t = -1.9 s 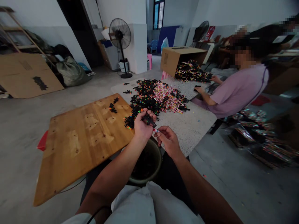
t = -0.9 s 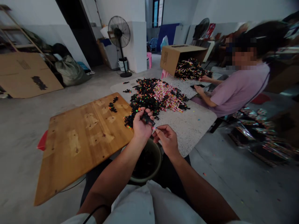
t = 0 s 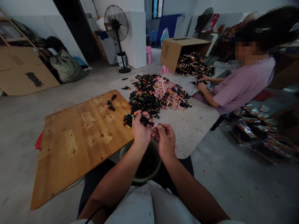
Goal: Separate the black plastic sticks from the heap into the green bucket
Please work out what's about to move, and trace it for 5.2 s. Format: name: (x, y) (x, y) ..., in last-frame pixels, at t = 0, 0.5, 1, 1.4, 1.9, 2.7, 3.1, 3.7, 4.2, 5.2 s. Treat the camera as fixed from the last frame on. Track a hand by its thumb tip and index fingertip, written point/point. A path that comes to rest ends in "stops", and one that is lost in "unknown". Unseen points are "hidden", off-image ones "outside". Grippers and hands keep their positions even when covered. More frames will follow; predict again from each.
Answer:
bunch of black plastic sticks: (144, 121) (142, 142) hidden hidden hidden hidden hidden hidden hidden hidden
pink patterned stick: (156, 126) (169, 112) hidden hidden hidden hidden hidden hidden hidden hidden
bunch of black plastic sticks: hidden hidden hidden (148, 113) (148, 117) (156, 126) (155, 127) (154, 131) (152, 133) hidden
pink patterned stick: hidden hidden hidden hidden (160, 122) (163, 123) (163, 125) (163, 130) (159, 132) hidden
left hand: (141, 113)/(140, 112) (147, 143)/(147, 140) (152, 118)/(153, 117) (150, 111)/(148, 111) (148, 106)/(147, 106) (167, 134)/(165, 133) (165, 133)/(163, 132) (162, 138)/(162, 136) (159, 140)/(160, 137) (148, 129)/(150, 126)
right hand: (158, 125)/(159, 126) (165, 113)/(164, 113) (165, 109)/(168, 109) (171, 123)/(171, 123) (162, 123)/(162, 123) (165, 123)/(164, 122) (164, 126)/(163, 124) (164, 131)/(164, 132) (160, 134)/(160, 134) (161, 114)/(161, 114)

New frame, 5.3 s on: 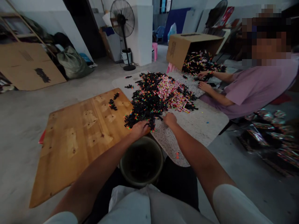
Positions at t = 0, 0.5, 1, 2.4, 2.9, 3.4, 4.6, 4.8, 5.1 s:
pink patterned stick: hidden (157, 122) (157, 126) (162, 131) hidden hidden hidden hidden hidden
bunch of black plastic sticks: hidden hidden hidden hidden (151, 123) (150, 122) (145, 125) stops
pink patterned stick: hidden hidden hidden hidden hidden (164, 125) (153, 134) stops
left hand: (148, 126)/(150, 124) (150, 126)/(150, 123) (154, 129)/(156, 130) (147, 145)/(148, 145) (151, 130)/(154, 130) (154, 122)/(152, 123) (142, 112)/(142, 119) stops
right hand: (164, 117)/(165, 117) (157, 123)/(158, 121) (156, 126)/(158, 126) (161, 133)/(160, 134) (167, 115)/(167, 115) (164, 125)/(164, 125) (153, 140)/(153, 135) stops

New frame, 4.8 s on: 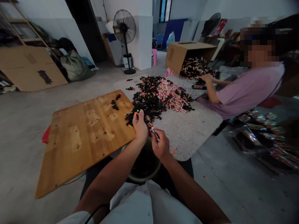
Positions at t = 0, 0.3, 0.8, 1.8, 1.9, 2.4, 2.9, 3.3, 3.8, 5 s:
pink patterned stick: (153, 129) (152, 130) (154, 129) (167, 115) hidden hidden hidden hidden hidden hidden
bunch of black plastic sticks: hidden hidden hidden hidden hidden hidden hidden (162, 119) (166, 128) (168, 117)
pink patterned stick: hidden hidden hidden hidden hidden hidden hidden (173, 117) (179, 128) (180, 132)
right hand: (153, 135)/(152, 131) (153, 134)/(152, 130) (154, 132)/(154, 130) (167, 115)/(166, 115) (168, 111)/(168, 110) (165, 109)/(166, 108) (166, 108)/(168, 106) (171, 117)/(171, 117) (178, 131)/(178, 128) (182, 133)/(181, 132)

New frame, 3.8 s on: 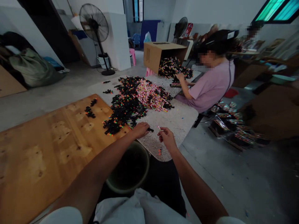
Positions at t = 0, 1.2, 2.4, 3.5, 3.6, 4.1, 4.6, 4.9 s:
bunch of black plastic sticks: (149, 129) (149, 119) (138, 146) hidden hidden hidden hidden hidden
pink patterned stick: (161, 129) (162, 133) (148, 143) (143, 132) (144, 132) (147, 133) (148, 128) (149, 123)
bunch of black plastic sticks: hidden hidden hidden hidden hidden hidden (137, 119) (143, 129)
left hand: (148, 132)/(149, 129) (151, 124)/(152, 121) (147, 152)/(144, 154) (137, 127)/(135, 126) (138, 125)/(136, 124) (142, 119)/(136, 121) (139, 120)/(139, 121) (140, 134)/(141, 136)
right hand: (160, 132)/(160, 129) (163, 135)/(163, 133) (150, 143)/(149, 141) (144, 134)/(143, 134) (145, 133)/(144, 134) (147, 135)/(147, 135) unknown

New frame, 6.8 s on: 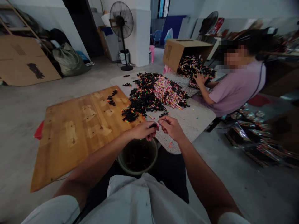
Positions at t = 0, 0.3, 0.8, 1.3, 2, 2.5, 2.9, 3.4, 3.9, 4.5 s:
pink patterned stick: (158, 123) (157, 126) (151, 133) hidden hidden hidden hidden hidden hidden hidden
bunch of black plastic sticks: (152, 126) (152, 131) (144, 141) hidden hidden hidden hidden hidden hidden hidden
bunch of black plastic sticks: hidden hidden hidden hidden (142, 105) (144, 108) (143, 108) (143, 109) (141, 111) (141, 119)
pink patterned stick: hidden hidden hidden hidden (160, 120) (150, 117) (151, 117) (151, 119) (150, 120) (147, 123)
left hand: (158, 130)/(157, 131) (159, 133)/(157, 134) (152, 142)/(149, 146) (142, 119)/(147, 116) (145, 99)/(144, 101) (148, 102)/(145, 104) (148, 103)/(145, 102) (148, 106)/(146, 104) (145, 107)/(144, 106) (144, 118)/(144, 118)
right hand: (159, 121)/(159, 124) (158, 122)/(158, 124) (151, 130)/(150, 133) (152, 118)/(151, 117) (159, 121)/(161, 122) (152, 118)/(152, 117) (153, 117)/(153, 117) (153, 119)/(153, 119) (152, 120)/(152, 121) (147, 126)/(146, 129)

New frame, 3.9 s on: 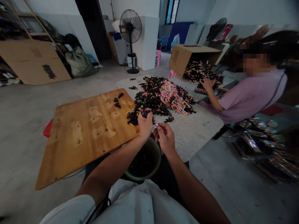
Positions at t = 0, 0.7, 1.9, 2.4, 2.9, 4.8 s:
bunch of black plastic sticks: (147, 116) (146, 123) hidden hidden hidden hidden
bunch of black plastic sticks: hidden hidden (158, 119) (147, 118) (144, 121) hidden
pink patterned stick: hidden hidden hidden (155, 124) (150, 130) hidden
left hand: (152, 112)/(150, 111) (150, 123)/(150, 122) (158, 122)/(158, 120) (149, 113)/(146, 113) (146, 113)/(143, 114) (140, 126)/(139, 124)
right hand: (158, 126)/(158, 126) (152, 131)/(151, 134) (172, 109)/(173, 109) (156, 124)/(154, 125) (151, 131)/(147, 132) (172, 112)/(174, 114)

